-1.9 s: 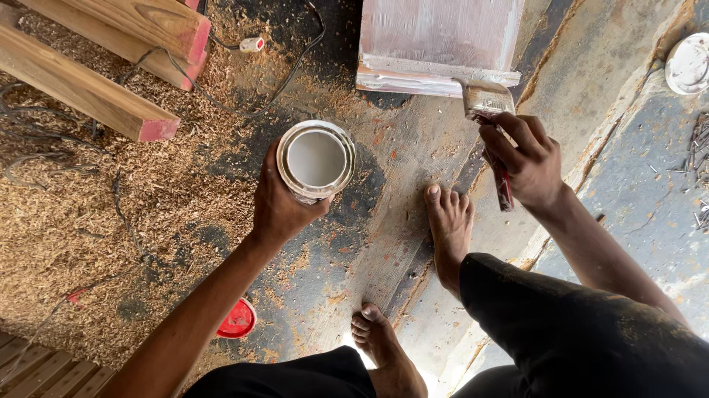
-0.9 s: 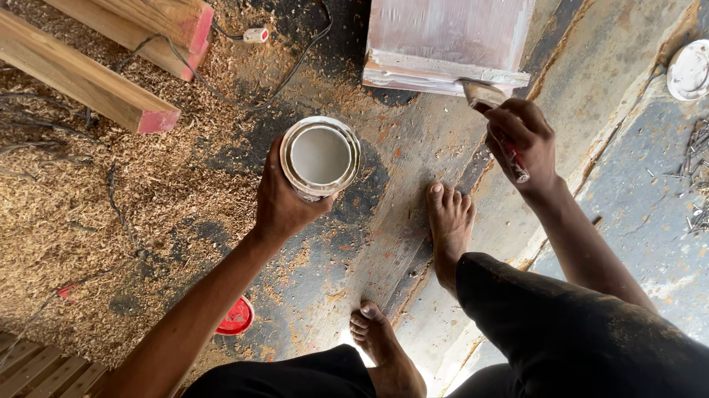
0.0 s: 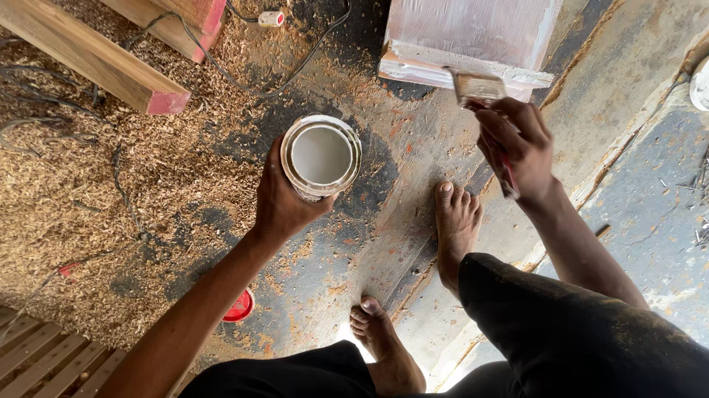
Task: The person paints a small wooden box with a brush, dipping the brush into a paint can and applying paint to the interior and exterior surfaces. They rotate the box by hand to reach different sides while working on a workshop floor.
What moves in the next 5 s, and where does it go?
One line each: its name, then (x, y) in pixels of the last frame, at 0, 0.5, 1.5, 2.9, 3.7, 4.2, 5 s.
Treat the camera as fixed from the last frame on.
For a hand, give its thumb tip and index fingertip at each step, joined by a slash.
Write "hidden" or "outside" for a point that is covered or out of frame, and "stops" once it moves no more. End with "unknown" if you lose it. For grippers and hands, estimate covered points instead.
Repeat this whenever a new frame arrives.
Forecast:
open paint can with blue and white label: (321, 155) (323, 155) (325, 157) (350, 146) (322, 107) (305, 131) (307, 136)
paintbrush with red handle: (490, 119) (471, 113) (512, 125) (465, 116) (431, 113) (423, 118) (409, 102)
left hand: (335, 191)/(282, 134) (335, 192)/(284, 137) (332, 195)/(282, 141) (350, 182)/(316, 120) (337, 146)/(281, 90) (319, 169)/(260, 119) (324, 170)/(265, 121)
right hand: (484, 117)/(483, 111) (459, 112)/(458, 107) (503, 124)/(516, 118) (464, 115)/(460, 106) (426, 113)/(418, 107) (427, 126)/(416, 122) (405, 100)/(396, 95)

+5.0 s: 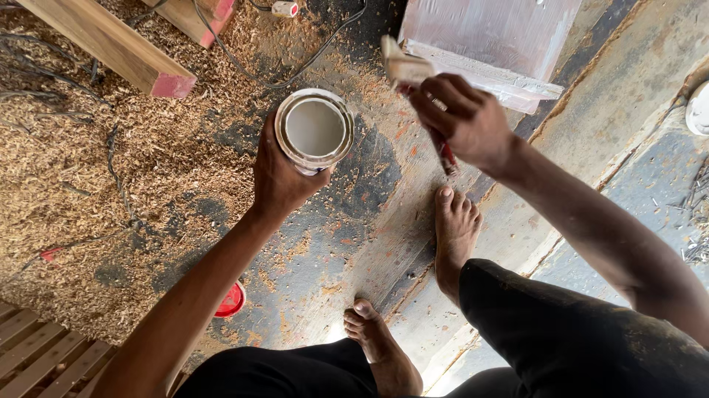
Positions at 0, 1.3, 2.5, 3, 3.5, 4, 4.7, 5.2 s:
open paint can with blue and white label: (315, 129) (315, 131) (309, 146) (299, 154) stops
paintbrush with red handle: (422, 102) (454, 110) (526, 130) (548, 133) (630, 172) (642, 187) (640, 192) (614, 206)
small white-painted wooden box: (487, 42) (487, 42) (487, 42) (487, 42) (487, 42) (487, 42) (487, 42) outside
left hand: (330, 165)/(275, 110) (329, 168)/(274, 114) (325, 178)/(273, 127) (310, 191)/(274, 142) (272, 125)/(257, 99) (422, 122)/(422, 107) (430, 111)/(426, 83) (448, 51)/(451, 47)
right hand: (418, 99)/(409, 94) (445, 120)/(442, 112) (511, 130)/(511, 122) (535, 135)/(542, 124) (624, 168)/(630, 158) (647, 196)/(651, 192) (645, 203)/(645, 196) (597, 202)/(617, 193)

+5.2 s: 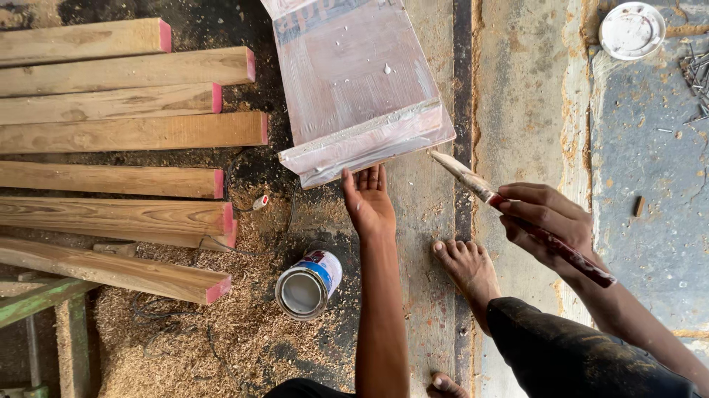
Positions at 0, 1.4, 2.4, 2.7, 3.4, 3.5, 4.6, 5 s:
paintbrush with red handle: (512, 213) hidden outside hidden outside hidden outside hidden
small white-painted wooden box: (357, 80) outside outside outside outside outside outside outside
left hand: (350, 172)/(357, 163) (228, 1)/(232, 21) outside outside outside outside outside outside

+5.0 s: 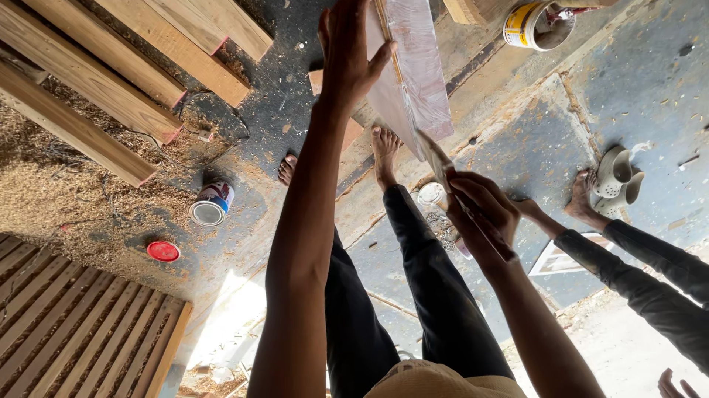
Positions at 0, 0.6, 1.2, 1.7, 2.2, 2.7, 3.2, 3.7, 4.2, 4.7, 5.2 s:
paintbrush with red handle: (458, 190) (453, 202) (425, 208) (432, 209) (466, 157) (446, 127) (430, 59) (435, 77) (493, 61) (517, 51) (435, 94)
small white-painted wooden box: (407, 69) (406, 69) (409, 78) (413, 71) (398, 72) (392, 76) (394, 88) (395, 82) (401, 78) (410, 76) (397, 78)
left hand: (395, 43)/outside (394, 43)/outside (400, 44)/outside (408, 38)/outside (392, 49)/outside (377, 38)/(372, 2) (375, 44)/(371, 3) (375, 41)/(375, 3) (417, 79)/(373, 15) (411, 85)/(370, 20) (398, 89)/(352, 24)
right hand: (448, 195)/(452, 180) (444, 204)/(447, 191) (425, 243)/(421, 216) (428, 228)/(423, 217) (460, 163)/(458, 145) (440, 130)/(442, 115) (413, 71)/(426, 52) (432, 87)/(439, 75) (504, 73)/(511, 61) (526, 56)/(535, 45) (431, 94)/(431, 83)

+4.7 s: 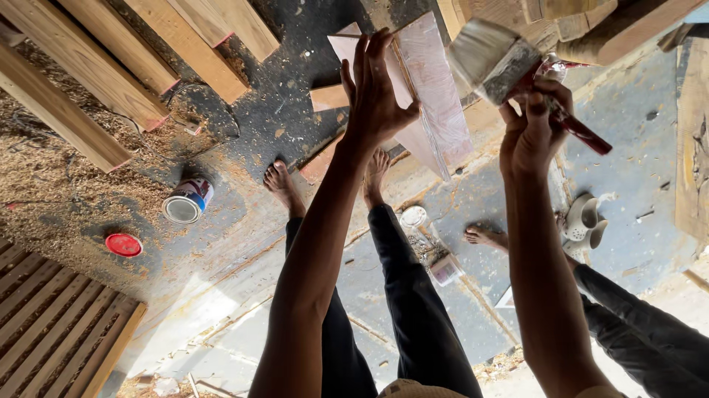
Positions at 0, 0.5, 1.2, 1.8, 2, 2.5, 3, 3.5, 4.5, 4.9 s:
paintbrush with red handle: (526, 84) (447, 114) (423, 104) (416, 128) (421, 136) (412, 160) (418, 130) (433, 192) (431, 191) (445, 170)
small white-painted wooden box: (417, 93) (403, 93) (393, 93) (386, 92) (387, 90) (387, 93) (376, 99) (381, 99) (334, 101) (354, 96)
left hand: (416, 102)/(386, 31) (402, 103)/(367, 32) (397, 105)/(355, 33) (363, 52)/(352, 27) (365, 52)/(350, 26) (363, 52)/(321, 11) (355, 64)/(313, 27) (339, 71)/(299, 33) (251, 91)/(238, 76) (304, 116)/(280, 85)
right hand: (535, 90)/(543, 81) (441, 113)/(444, 102) (416, 106)/(417, 96) (418, 137)/(414, 122) (411, 141)/(411, 127) (410, 169)/(409, 159) (420, 142)/(420, 131) (438, 207)/(435, 196) (428, 197)/(427, 183) (449, 175)/(445, 162)

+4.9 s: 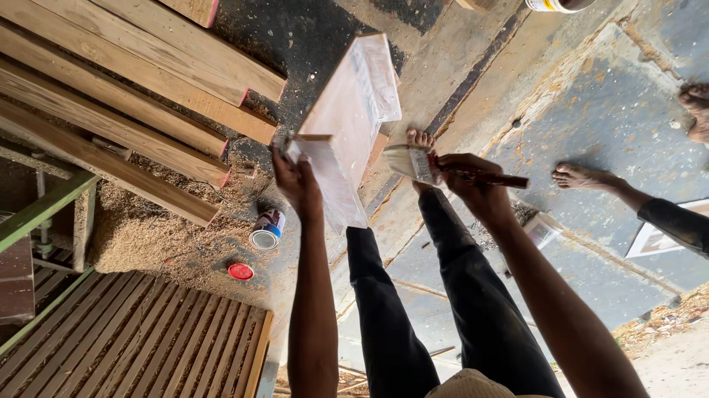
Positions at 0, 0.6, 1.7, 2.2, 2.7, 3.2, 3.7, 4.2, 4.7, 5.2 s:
paintbrush with red handle: (445, 169) (480, 117) (472, 190) (378, 78) (355, 86) (356, 87) (360, 102) (365, 121) (325, 185) (274, 239)
small white-painted wooden box: (343, 124) (374, 128) (358, 192) (358, 204) (353, 211) (350, 217) (345, 221) (346, 222) (339, 245) (346, 261)
left hand: (304, 159)/(278, 140) (340, 184)/(335, 159) (356, 234)/(343, 219) (381, 263)/(373, 249) (383, 265)/(373, 251) (386, 269)/(377, 255) (386, 266)/(378, 254) (389, 264)/(380, 253) (382, 274)/(369, 264) (372, 276)/(362, 269)
right hand: (449, 175)/(445, 161) (480, 125)/(476, 107) (474, 193)/(470, 183) (370, 72)/(378, 65) (346, 84)/(349, 83) (354, 82)/(351, 81) (354, 102)/(355, 99) (359, 124)/(359, 121) (325, 189)/(322, 185) (277, 236)/(279, 242)

